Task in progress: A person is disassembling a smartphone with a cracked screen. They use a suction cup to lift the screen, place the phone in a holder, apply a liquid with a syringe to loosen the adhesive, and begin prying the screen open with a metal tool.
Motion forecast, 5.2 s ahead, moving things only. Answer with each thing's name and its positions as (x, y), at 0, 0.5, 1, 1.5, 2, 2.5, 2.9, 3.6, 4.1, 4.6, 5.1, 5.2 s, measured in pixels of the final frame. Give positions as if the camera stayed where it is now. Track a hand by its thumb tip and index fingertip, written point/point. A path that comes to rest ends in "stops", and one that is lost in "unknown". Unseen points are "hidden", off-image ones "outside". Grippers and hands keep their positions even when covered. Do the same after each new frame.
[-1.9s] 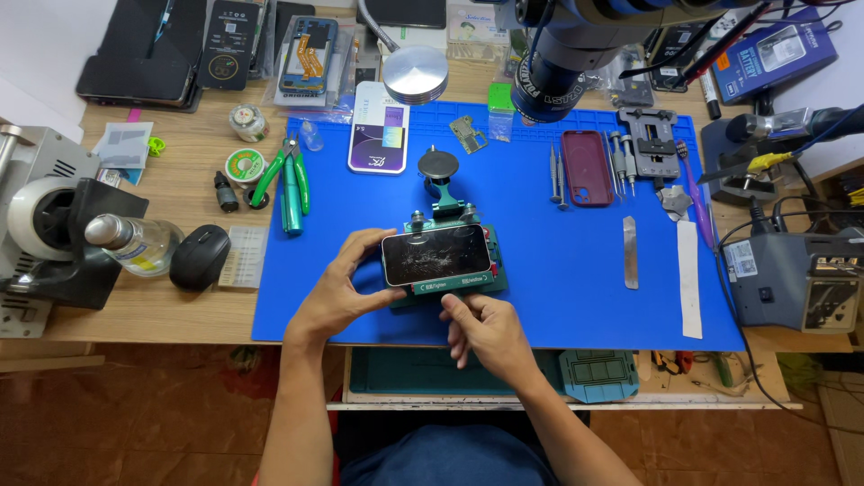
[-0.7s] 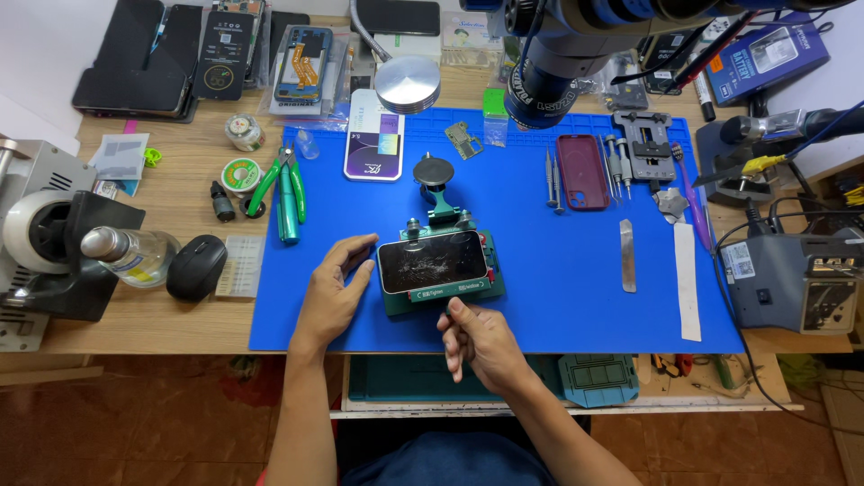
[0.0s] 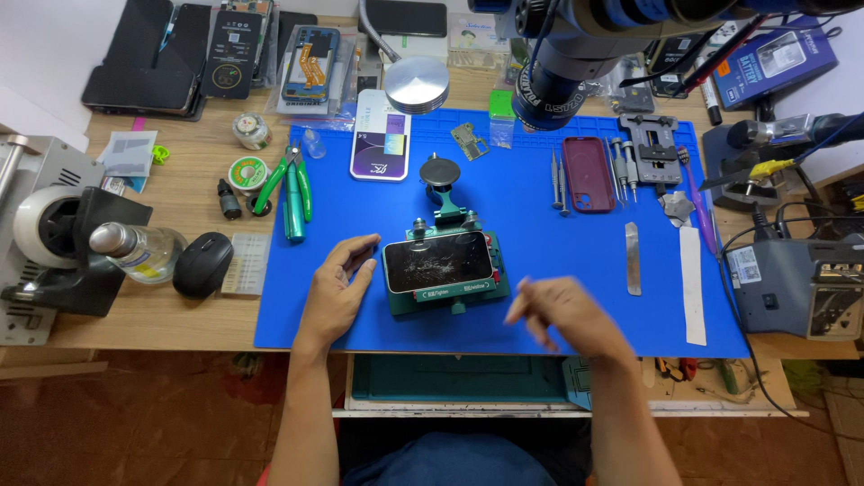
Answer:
hinged suction cup arm of green phone holder: (440, 181) (443, 170) (453, 173) (456, 227) (461, 260) stops
left hand: (371, 261)/(377, 236) (362, 257)/(367, 234) (366, 255)/(371, 234) (366, 257)/(372, 236) (358, 260)/(366, 244) (450, 285)/(443, 258) (451, 283)/(443, 250) (457, 293)/(450, 240) (452, 289)/(440, 235) (455, 287)/(443, 241) stops
right hand: (520, 280)/(509, 318) (442, 154)/(433, 152) (450, 208)/(457, 173) (454, 255)/(448, 223) (461, 301)/(448, 269) (462, 293)/(464, 264) (498, 271)/(493, 250) (455, 267)/(463, 258) (464, 247)/(457, 240) (455, 262)/(476, 243) (453, 256)/(453, 229) (456, 258)/(442, 235)

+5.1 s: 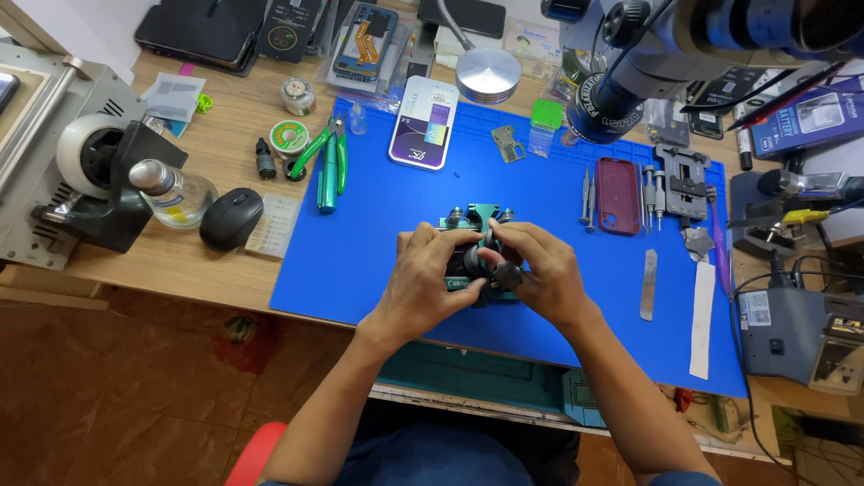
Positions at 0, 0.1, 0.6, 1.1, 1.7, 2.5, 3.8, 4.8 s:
left hand: (482, 276)/(479, 237) (482, 276)/(476, 233) (479, 275)/(477, 227) (490, 279)/(480, 219) (485, 278)/(483, 217) (481, 278)/(480, 220) (478, 277)/(479, 226) (408, 249)/(415, 227)
right hand: (485, 250)/(490, 224) (488, 253)/(479, 228) (480, 257)/(479, 224) (481, 257)/(477, 231) (498, 253)/(499, 212) (513, 239)/(491, 247) (498, 245)/(489, 231) (505, 236)/(488, 230)

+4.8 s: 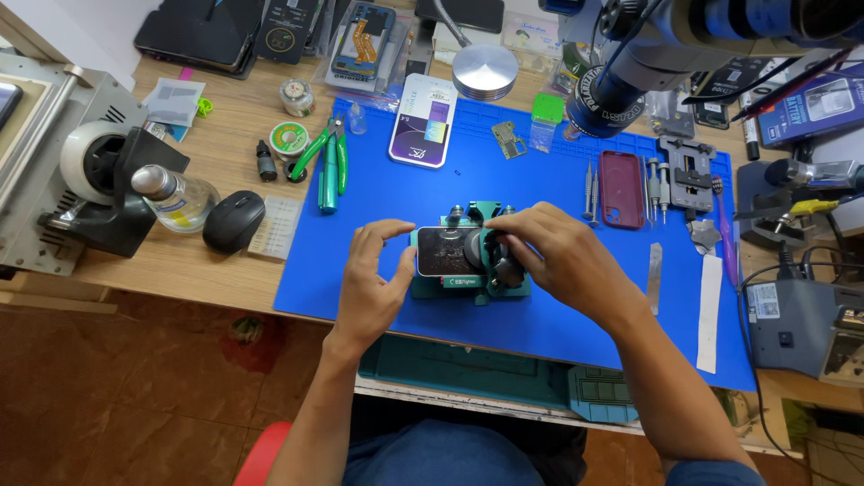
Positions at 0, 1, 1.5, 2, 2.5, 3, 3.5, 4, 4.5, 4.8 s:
left hand: (409, 249)/(415, 227) (479, 278)/(483, 266) (478, 272)/(482, 257) (465, 272)/(487, 254) (479, 271)/(481, 253) (476, 271)/(475, 235) (477, 273)/(477, 230) (447, 250)/(455, 227) (439, 250)/(444, 236) (486, 298)/(475, 279)
right hand: (506, 234)/(489, 228) (495, 240)/(498, 235) (490, 233)/(503, 233) (485, 209)/(488, 216) (494, 268)/(517, 245) (506, 304)/(483, 291) (494, 303)/(521, 272) (501, 318)/(477, 252) (524, 312)/(471, 286) (522, 309)/(464, 285)

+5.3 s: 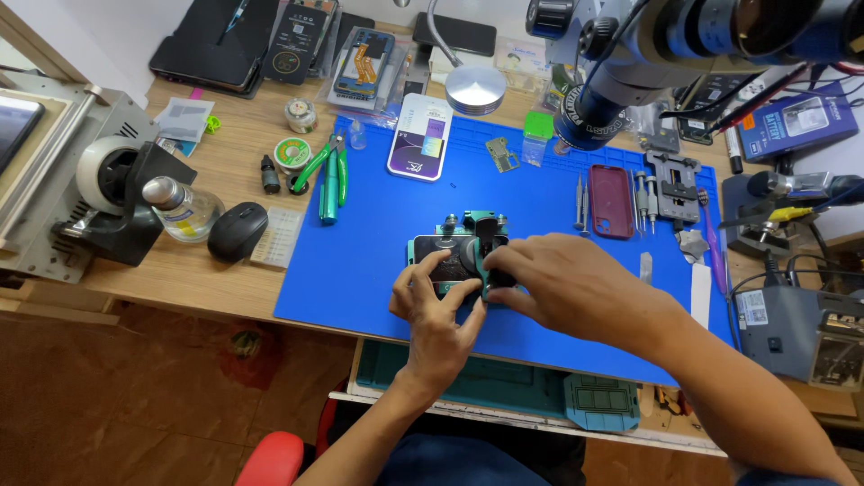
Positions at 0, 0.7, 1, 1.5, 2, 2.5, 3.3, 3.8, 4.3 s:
left hand: (480, 294)/(479, 292) (482, 309)/(474, 285) (465, 302)/(473, 288) (449, 244)/(466, 226) (494, 244)/(491, 232) (499, 244)/(491, 236) (498, 221)/(484, 219) (492, 218)/(480, 220) (492, 219)/(484, 222)
right hand: (494, 299)/(492, 267) (493, 288)/(475, 281) (491, 291)/(491, 290) (494, 287)/(482, 287) (491, 283)/(491, 291) (488, 283)/(494, 295) (490, 282)/(493, 294) (488, 284)/(493, 294) (482, 286)/(500, 295)

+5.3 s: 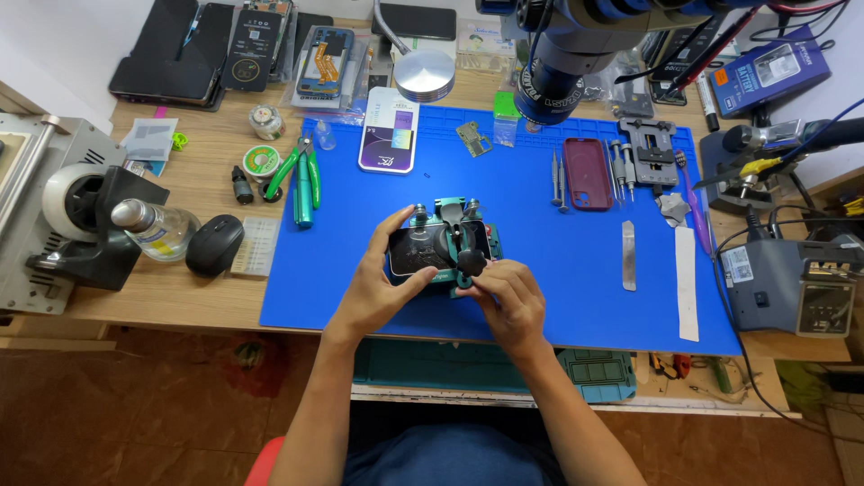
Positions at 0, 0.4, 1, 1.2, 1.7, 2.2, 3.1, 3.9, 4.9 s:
left hand: (439, 272)/(413, 207) (417, 255)/(413, 213) (411, 251)/(411, 217) (411, 251)/(411, 216) (425, 247)/(399, 209) (422, 246)/(400, 211) (421, 246)/(397, 211) (429, 263)/(395, 217) (426, 264)/(392, 219)
right hand: (462, 282)/(473, 278) (461, 282)/(470, 275) (460, 285)/(470, 277) (459, 285)/(470, 278) (455, 290)/(470, 274) (460, 285)/(470, 272) (469, 283)/(474, 270) (462, 286)/(470, 278) (468, 279)/(447, 257)

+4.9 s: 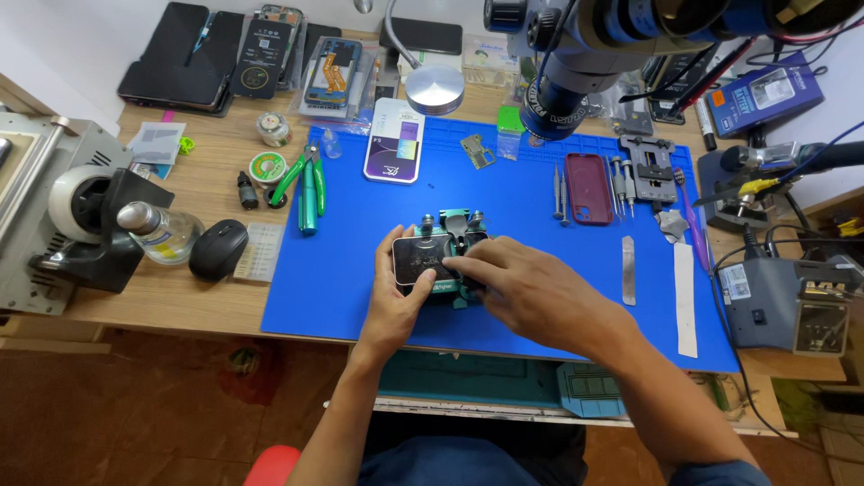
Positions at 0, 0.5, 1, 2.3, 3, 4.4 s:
hinged suction cup arm of green phone holder: (462, 250) (461, 254) (457, 253) (467, 259) (466, 260) (452, 180)
left hand: (433, 275)/(400, 229) (434, 276)/(402, 230) (410, 263)/(396, 237) (440, 283)/(447, 266) (442, 286)/(447, 266) (445, 284)/(448, 258)
right hand: (477, 291)/(456, 269) (461, 303)/(471, 253) (463, 314)/(441, 272) (495, 265)/(487, 252) (451, 264)/(463, 224) (448, 169)/(453, 189)

